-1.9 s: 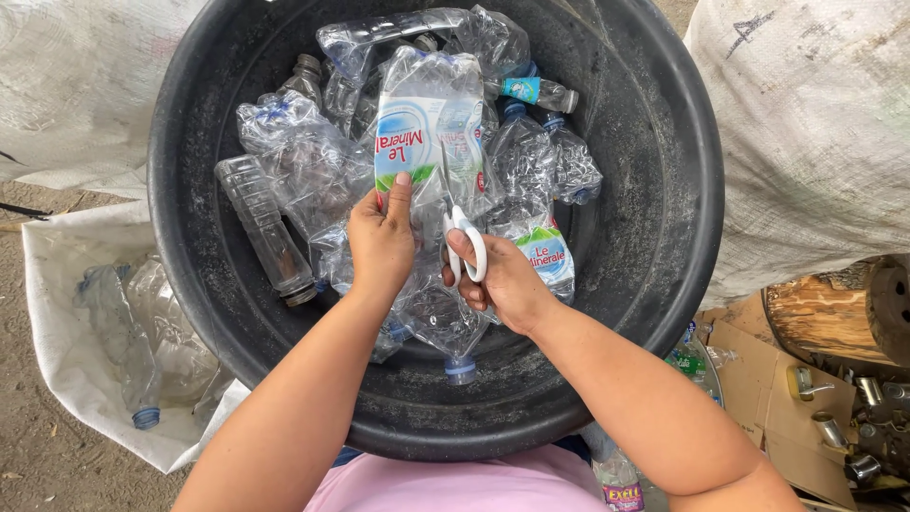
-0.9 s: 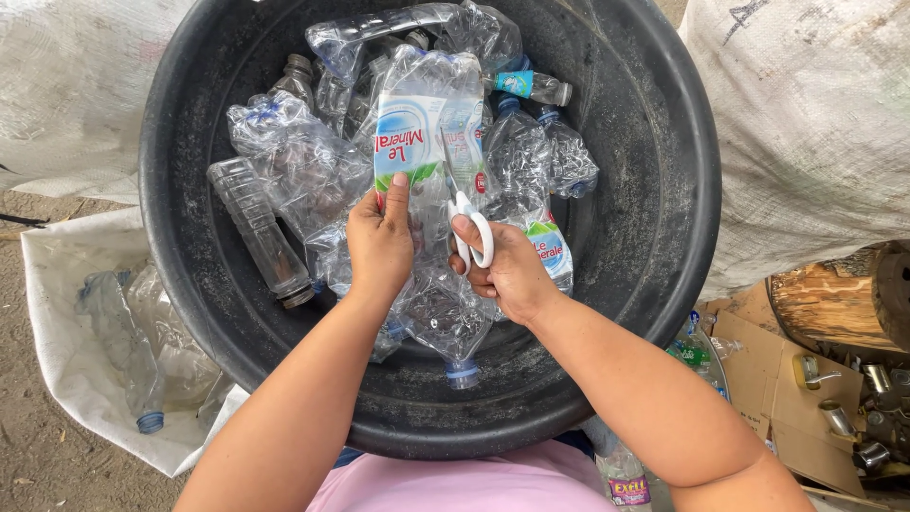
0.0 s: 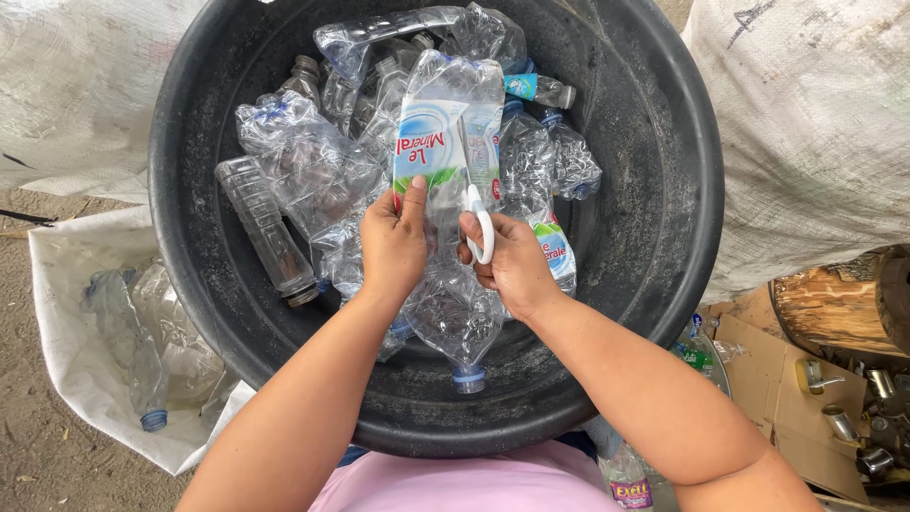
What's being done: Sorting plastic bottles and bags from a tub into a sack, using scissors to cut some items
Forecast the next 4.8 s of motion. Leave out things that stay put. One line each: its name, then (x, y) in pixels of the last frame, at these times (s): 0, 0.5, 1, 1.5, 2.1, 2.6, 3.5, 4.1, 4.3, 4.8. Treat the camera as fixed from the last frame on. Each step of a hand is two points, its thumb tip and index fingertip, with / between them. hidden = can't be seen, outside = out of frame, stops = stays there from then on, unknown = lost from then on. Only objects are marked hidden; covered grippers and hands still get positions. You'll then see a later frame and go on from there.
white-handled scissors: (472, 199) (479, 193) (480, 192) (489, 189) (499, 266) (496, 258) (491, 243) stops
large crushed clear bottle: (449, 213) (449, 220) (449, 222) (447, 231) (329, 155) (463, 224) (417, 221) (335, 215) (319, 212) (362, 179)
Le Minerale plastic label: (441, 149) (443, 153) (445, 152) (437, 154) (243, 92) (472, 153) (494, 162) (509, 152) (565, 114) (579, 172)
left hand: (421, 180)/(424, 223) (428, 185)/(431, 224) (430, 188)/(433, 222) (419, 189)/(424, 218) (251, 147)/(274, 162) (449, 190)/(450, 204) (449, 188)/(480, 216) (414, 175)/(415, 224) (377, 163)/(458, 187) (346, 176)/(359, 178)
right hand: (463, 210)/(467, 236) (470, 202)/(472, 233) (472, 202)/(475, 230) (477, 199)/(481, 222) (535, 263)/(526, 262) (468, 236)/(544, 138) (543, 181)/(553, 164) (602, 167)/(607, 153) (621, 158)/(630, 145) (670, 168)/(660, 151)

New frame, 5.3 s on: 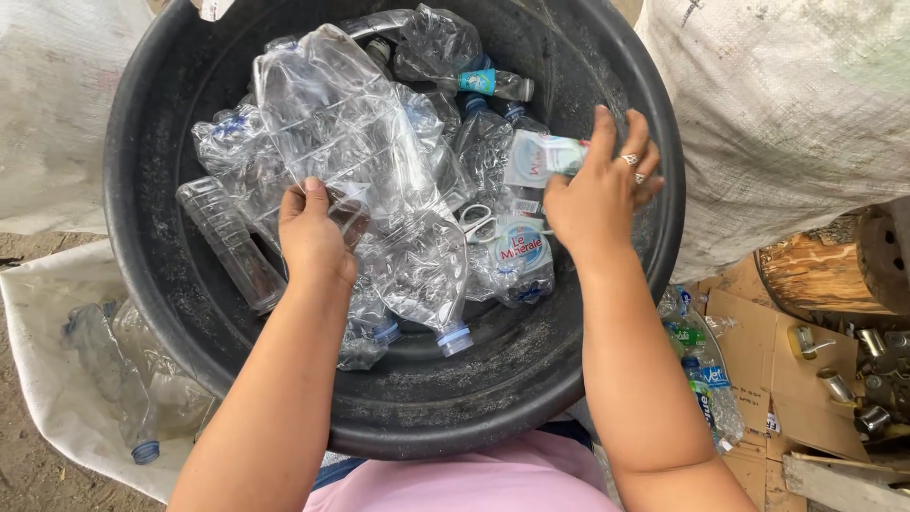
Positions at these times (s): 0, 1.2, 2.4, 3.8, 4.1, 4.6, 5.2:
white-handled scissors: (473, 225) (473, 225) hidden (513, 140) (410, 256) (406, 269) (399, 297)
large crushed clear bottle: (370, 185) (146, 213) (146, 168) stops
Le Minerale plastic label: (545, 159) (468, 231) (443, 214) stops
large crushed clear bottle: (495, 185) (495, 185) (495, 185) (332, 128) (221, 120) (237, 140) (180, 163)
Le Minerale plastic label: (519, 245) (519, 245) hidden (367, 210) (307, 162) (301, 212) (255, 230)
left hand: (305, 180)/(316, 186) (183, 239)/(133, 177) (437, 243)/(434, 246) (299, 185)/(265, 161) (236, 172)/(217, 147) (191, 173)/(209, 158) (165, 178)/(196, 162)
right hand: (563, 179)/(599, 112) (510, 166)/(506, 150) (512, 224)/(511, 232) (513, 214)/(471, 171) (431, 292)/(424, 291) (463, 313)/(426, 317) (465, 352)/(418, 349)

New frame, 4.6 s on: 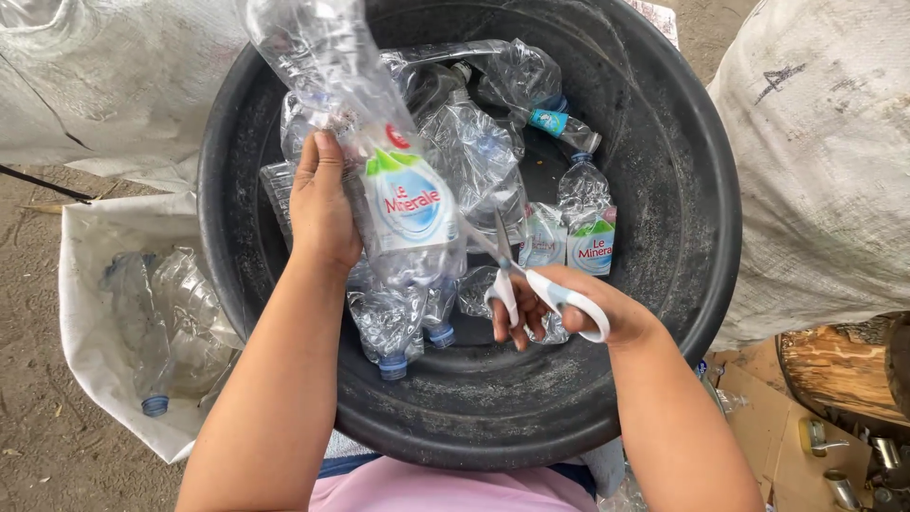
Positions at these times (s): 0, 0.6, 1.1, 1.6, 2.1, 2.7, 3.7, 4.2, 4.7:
white-handled scissors: (515, 273) (504, 295) (506, 270) (502, 270) (510, 269) (500, 284) (578, 311) stops
large crushed clear bottle: (363, 121) (314, 131) (329, 129) (319, 128) (336, 135) (331, 144) (396, 164) (453, 179) (457, 179)
Le Minerale plastic label: (408, 199) (372, 205) (404, 201) (393, 200) (409, 225) (402, 232) (431, 224) (475, 261) (475, 268)
left hand: (317, 141)/(331, 131) (300, 141)/(325, 133) (327, 147)/(332, 143) (317, 151)/(328, 140) (335, 149)/(355, 137) (321, 166)/(335, 139) (375, 159)/(384, 163) (428, 168)/(434, 197) (435, 167)/(448, 191)
right hand: (571, 325)/(509, 323) (573, 362)/(498, 351) (557, 329)/(491, 327) (533, 312)/(514, 326) (575, 298)/(511, 338) (538, 321)/(521, 346) (521, 246)/(535, 231) (509, 292)/(517, 262) (524, 272)/(525, 266)

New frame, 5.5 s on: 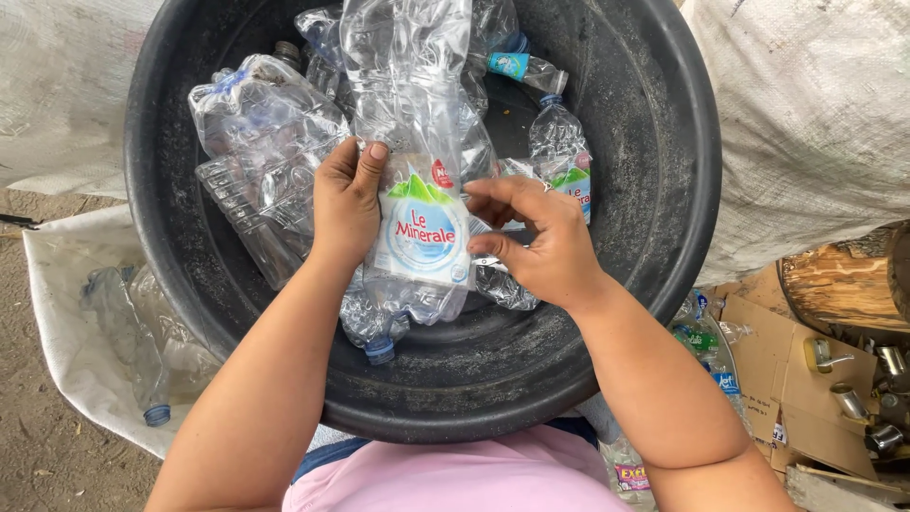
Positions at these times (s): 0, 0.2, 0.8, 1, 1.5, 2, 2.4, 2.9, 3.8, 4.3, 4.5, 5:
large crushed clear bottle: (409, 142) (429, 151) (362, 159) (382, 164) (419, 194) (411, 199) (374, 186) (292, 195) (296, 175) stops
Le Minerale plastic label: (424, 228) (427, 229) (372, 217) (393, 221) (472, 236) (548, 176) (564, 245) (474, 279) stops
small bottle with teal label: (518, 67) (518, 67) (518, 67) (518, 67) (518, 67) (518, 67) (518, 67) (518, 67) (518, 67) (518, 67) (518, 67) (532, 87)
left hand: (381, 140)/(378, 177) (411, 149)/(390, 183) (359, 147)/(378, 170) (355, 143)/(389, 169) (363, 146)/(422, 153) (359, 141)/(351, 133) (281, 126)/(287, 109) (234, 175)/(135, 84) (321, 157)/(332, 130) (383, 135)/(380, 82) (460, 129)/(453, 93) (520, 70)/(515, 70)
right hand: (460, 235)/(469, 190) (488, 206)/(486, 210) (490, 211)/(485, 220) (466, 269)/(451, 225) (483, 214)/(492, 217) (607, 142)/(615, 150) (553, 231)/(563, 207) (623, 164)/(630, 142) (532, 243)/(517, 247) (522, 263)/(526, 259) (531, 246)/(525, 253) (546, 247)/(537, 255)

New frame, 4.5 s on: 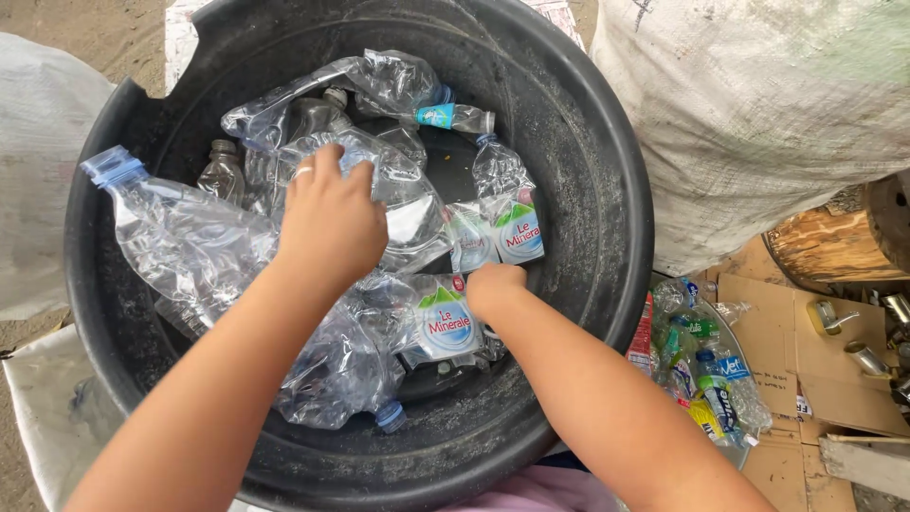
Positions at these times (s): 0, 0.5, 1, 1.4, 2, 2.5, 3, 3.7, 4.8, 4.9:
white-handled scissors: hidden hidden (485, 234) (176, 481) (150, 478) (196, 417) (204, 390) (233, 382) (139, 455) (150, 448)
small bottle with teal label: (444, 117) (455, 138) (324, 55) (282, 246) (287, 250) (285, 252) (286, 252) (291, 254) (274, 254) (285, 256)
left hand: (379, 207)/(365, 175) (440, 126)/(437, 126) (273, 16)/outside (260, 278)/(258, 264) (254, 280)/(254, 253) (305, 285)/(293, 271) (307, 290)/(289, 272) (308, 292)/(286, 267) (286, 285)/(274, 271) (290, 289)/(283, 274)
right hand: (489, 286)/(487, 292) (498, 288)/(493, 297) (512, 258)/(511, 255) (447, 333)/(394, 241) (403, 391)/(378, 342) (410, 368)/(397, 327) (408, 339)/(398, 331) (395, 340)/(405, 332) (414, 339)/(395, 352) (412, 337)/(393, 352)

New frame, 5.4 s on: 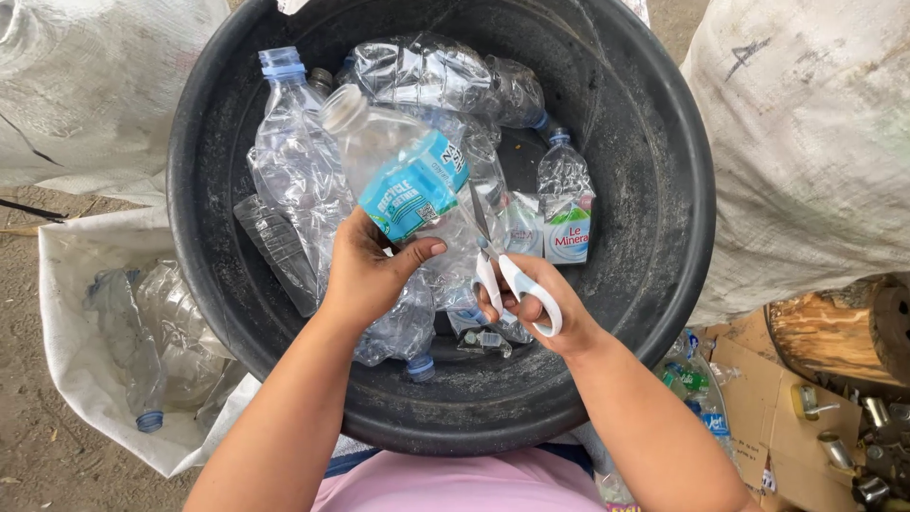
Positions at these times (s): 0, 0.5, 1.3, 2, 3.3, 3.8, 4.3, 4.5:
white-handled scissors: (491, 253) (493, 256) (482, 287) (483, 276) (478, 267) (531, 235) (539, 243) (540, 263)
small bottle with teal label: (417, 196) (406, 202) (405, 217) (412, 230) (407, 236) (428, 237) (374, 214) (394, 218)
left hand: (453, 247)/(417, 224) (412, 223)/(405, 214) (422, 251)/(403, 229) (431, 292)/(445, 212) (434, 295)/(440, 198) (399, 262)/(433, 235) (310, 199)/(395, 171) (334, 208)/(422, 176)
right hand: (529, 312)/(483, 294) (537, 287)/(497, 300) (471, 369)/(482, 301) (508, 342)/(479, 303) (512, 321)/(480, 303) (565, 304)/(508, 282) (542, 274)/(564, 260) (565, 286)/(574, 285)

